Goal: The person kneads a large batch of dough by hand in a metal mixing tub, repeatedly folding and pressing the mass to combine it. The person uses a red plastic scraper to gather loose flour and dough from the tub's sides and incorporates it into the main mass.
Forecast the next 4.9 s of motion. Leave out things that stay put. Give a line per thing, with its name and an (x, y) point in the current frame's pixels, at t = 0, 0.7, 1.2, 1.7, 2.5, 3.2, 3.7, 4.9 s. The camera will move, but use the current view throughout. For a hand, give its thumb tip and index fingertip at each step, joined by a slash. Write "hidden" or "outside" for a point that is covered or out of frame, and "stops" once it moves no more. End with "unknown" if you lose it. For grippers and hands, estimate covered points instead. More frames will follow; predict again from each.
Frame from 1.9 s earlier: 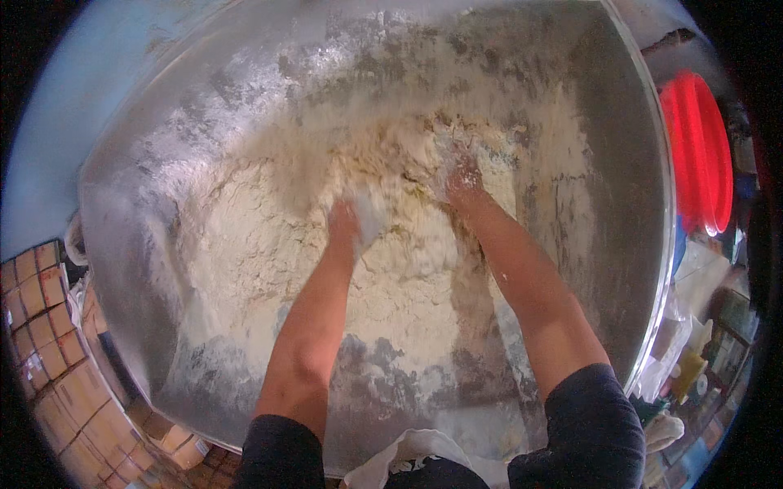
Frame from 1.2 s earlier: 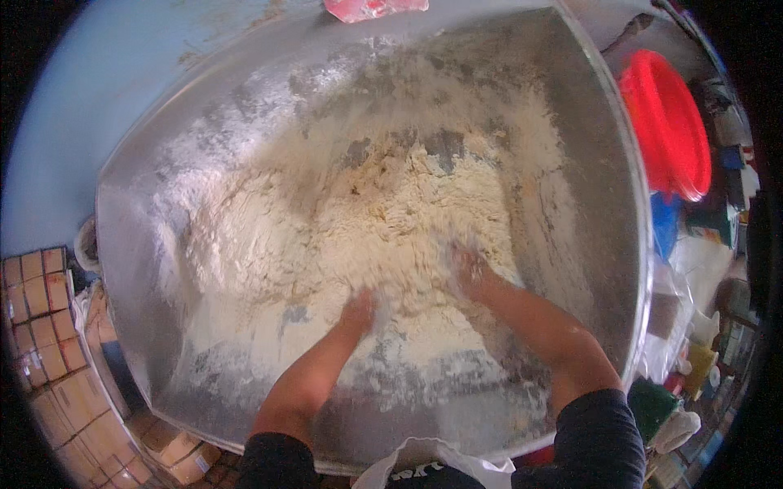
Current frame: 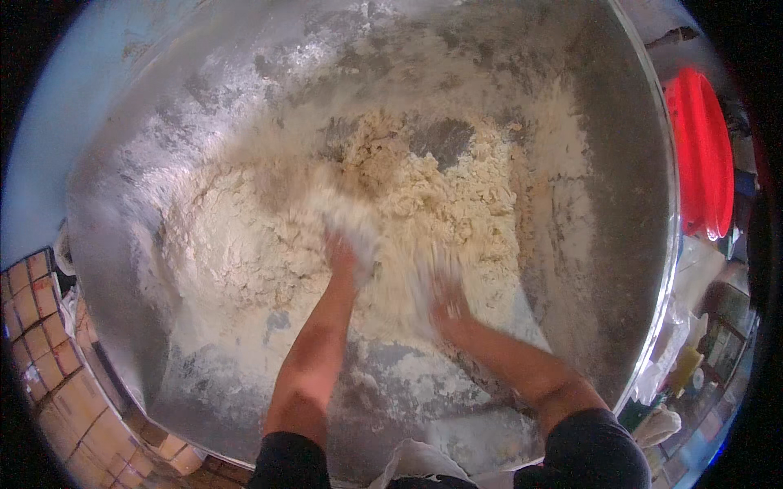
pale floury dough mass: (373, 232) (351, 240) (336, 255) (253, 275) (271, 281) (335, 253) (357, 246) (368, 230)
left hand: (370, 230)/(367, 217) (347, 279)/(342, 265) (306, 328)/(321, 321) (232, 346)/(234, 338) (251, 346)/(262, 343) (345, 318)/(353, 314) (366, 314)/(370, 295) (390, 157)/(388, 135)
right hand: (415, 295)/(418, 262) (396, 346)/(392, 326) (469, 276)/(467, 264) (275, 229)/(290, 188) (337, 190)/(362, 166) (362, 316)/(381, 275) (429, 239)/(429, 219) (430, 158)/(445, 130)

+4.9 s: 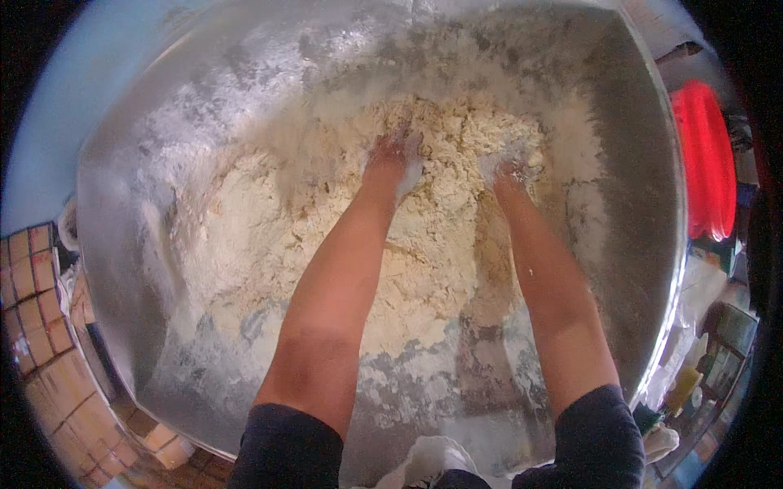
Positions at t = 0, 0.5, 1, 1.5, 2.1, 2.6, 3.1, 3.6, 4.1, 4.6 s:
pale floury dough mass: (385, 226) (373, 251) (366, 230) (369, 240) (377, 242) (342, 235) (261, 247) (283, 258) (330, 242) (375, 228)
left hand: (413, 153)/(413, 133) (361, 378)/(360, 360) (349, 214)/(341, 194) (409, 343)/(405, 325) (347, 376)/(352, 361) (365, 274)/(373, 272) (188, 324)/(193, 322) (243, 329)/(258, 332) (252, 288)/(264, 286) (372, 298)/(379, 287)
right hand: (449, 159)/(464, 135) (456, 343)/(460, 306) (390, 184)/(393, 146) (466, 240)/(470, 210) (478, 316)/(481, 297) (418, 287)/(419, 268) (278, 156)/(295, 153) (297, 266)/(303, 254) (286, 231)/(294, 222) (413, 265)/(402, 267)

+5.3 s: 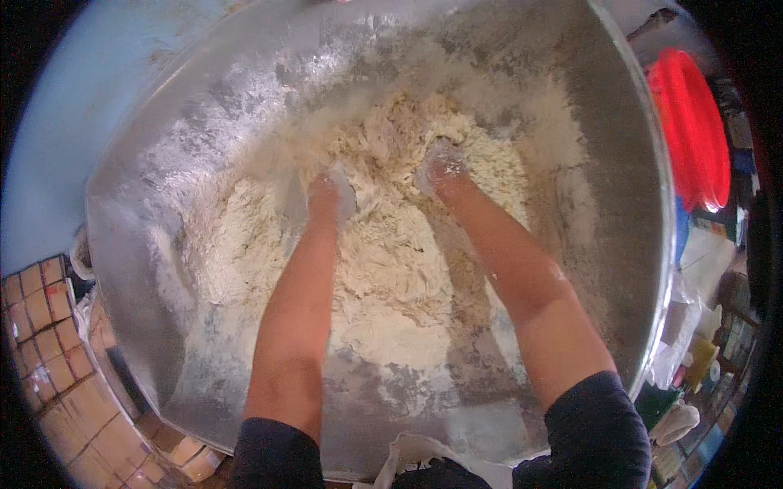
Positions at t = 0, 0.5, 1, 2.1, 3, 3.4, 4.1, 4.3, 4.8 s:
pale floury dough mass: (379, 226) (389, 251) (382, 211) (381, 222) (305, 248) (279, 261) (292, 260) (304, 252) (315, 261)
left hand: (354, 188)/(344, 181) (400, 373)/(404, 352) (366, 170)/(355, 161) (396, 257)/(401, 233) (314, 315)/(315, 301) (218, 298)/(229, 296) (228, 300)/(226, 297) (259, 311)/(256, 297) (256, 322)/(256, 310)
right hand: (427, 179)/(427, 152) (464, 338)/(467, 290) (424, 165)/(434, 139) (436, 236)/(441, 205) (342, 268)/(355, 245) (250, 208)/(264, 198) (235, 214)/(246, 207) (273, 286)/(266, 276) (273, 220)/(273, 203)

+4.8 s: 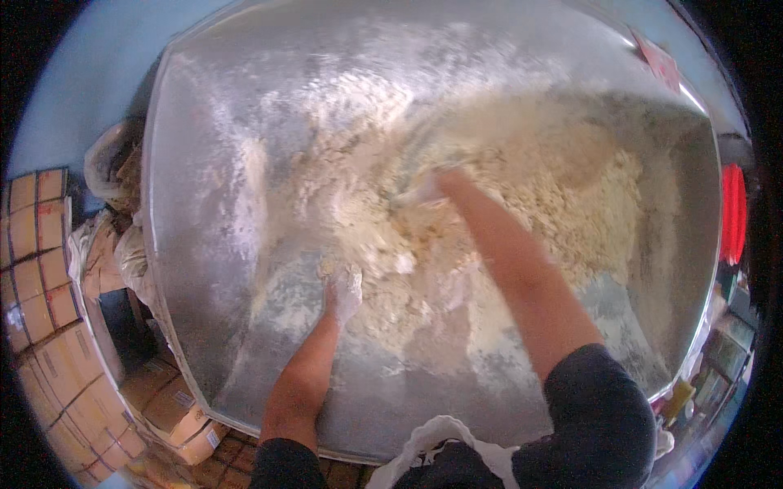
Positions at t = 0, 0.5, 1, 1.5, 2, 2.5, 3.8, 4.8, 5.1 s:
pale floury dough mass: (459, 232) (516, 221) (536, 218) (539, 220) (512, 212) (514, 231) (454, 221) (411, 231) (441, 231)
left hand: (351, 288)/(353, 274) (450, 291)/(458, 288) (519, 320)/(517, 304) (506, 257)/(496, 242) (466, 211)/(456, 194) (469, 375)/(468, 366) (330, 216)/(331, 221) (308, 313)/(291, 296) (288, 293)/(271, 281)
right hand: (426, 177)/(421, 159) (481, 268)/(465, 251) (569, 290)/(562, 265) (538, 247)/(537, 216) (523, 185)/(518, 161) (564, 319)/(548, 315) (363, 184)/(371, 172) (296, 185)/(291, 168) (290, 256)/(282, 240)

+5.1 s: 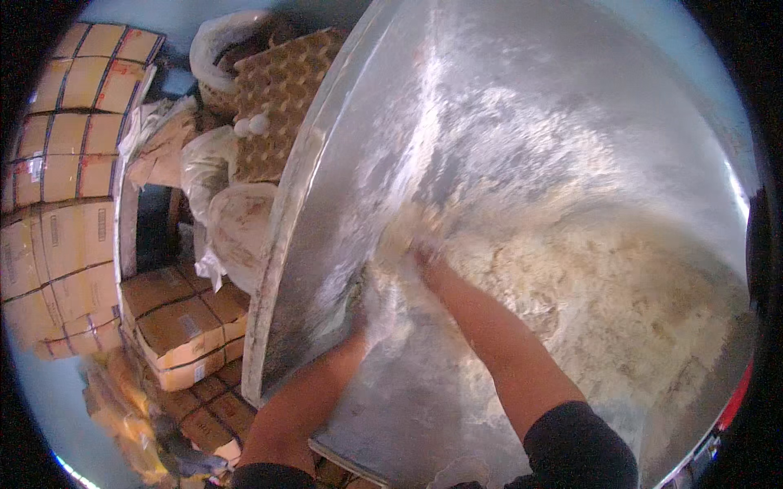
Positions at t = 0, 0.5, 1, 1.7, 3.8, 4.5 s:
pale floury dough mass: (563, 306) (566, 305) (583, 321) (624, 330) (579, 311) (609, 326)
left hand: (390, 293)/(375, 271) (419, 255)/(414, 247) (462, 291)/(467, 277) (518, 368)/(523, 370) (471, 390)/(474, 382) (570, 255)/(557, 254)
right hand: (400, 251)/(397, 230) (478, 216)/(480, 194) (547, 268)/(544, 244) (588, 376)/(569, 354) (532, 371)/(543, 355) (536, 409)/(539, 383)

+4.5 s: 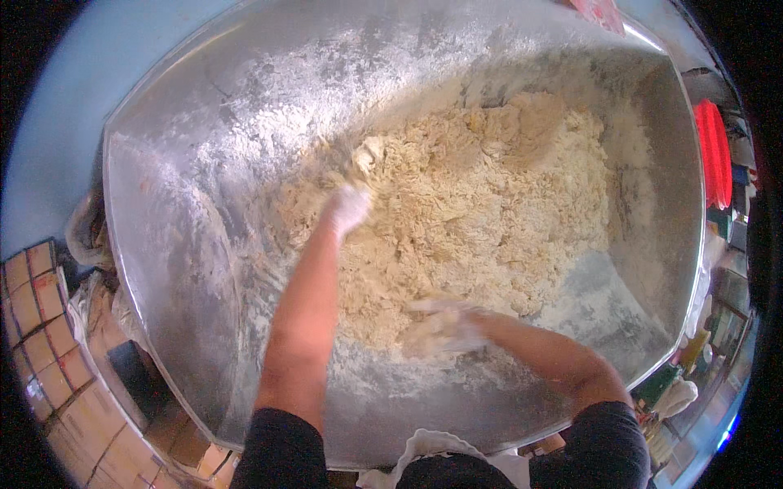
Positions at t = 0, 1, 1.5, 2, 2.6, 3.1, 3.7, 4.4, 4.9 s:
pale floury dough mass: (459, 220) (453, 220) (454, 220) (419, 245) (406, 230) (375, 223) (395, 217) (425, 226) (446, 202)
left hand: (367, 194)/(360, 201) (348, 288)/(348, 286) (392, 213)/(387, 213) (358, 328)/(343, 312) (320, 282)/(315, 267) (280, 263)/(275, 255) (327, 285)/(322, 272) (336, 354)/(331, 350) (455, 205)/(441, 208)
right hand: (435, 341)/(422, 316) (430, 328)/(424, 301) (463, 244)/(440, 249) (388, 326)/(388, 292) (370, 272)/(368, 245) (297, 207)/(297, 180) (362, 255)/(357, 224) (433, 328)/(427, 311) (487, 244)/(482, 240)

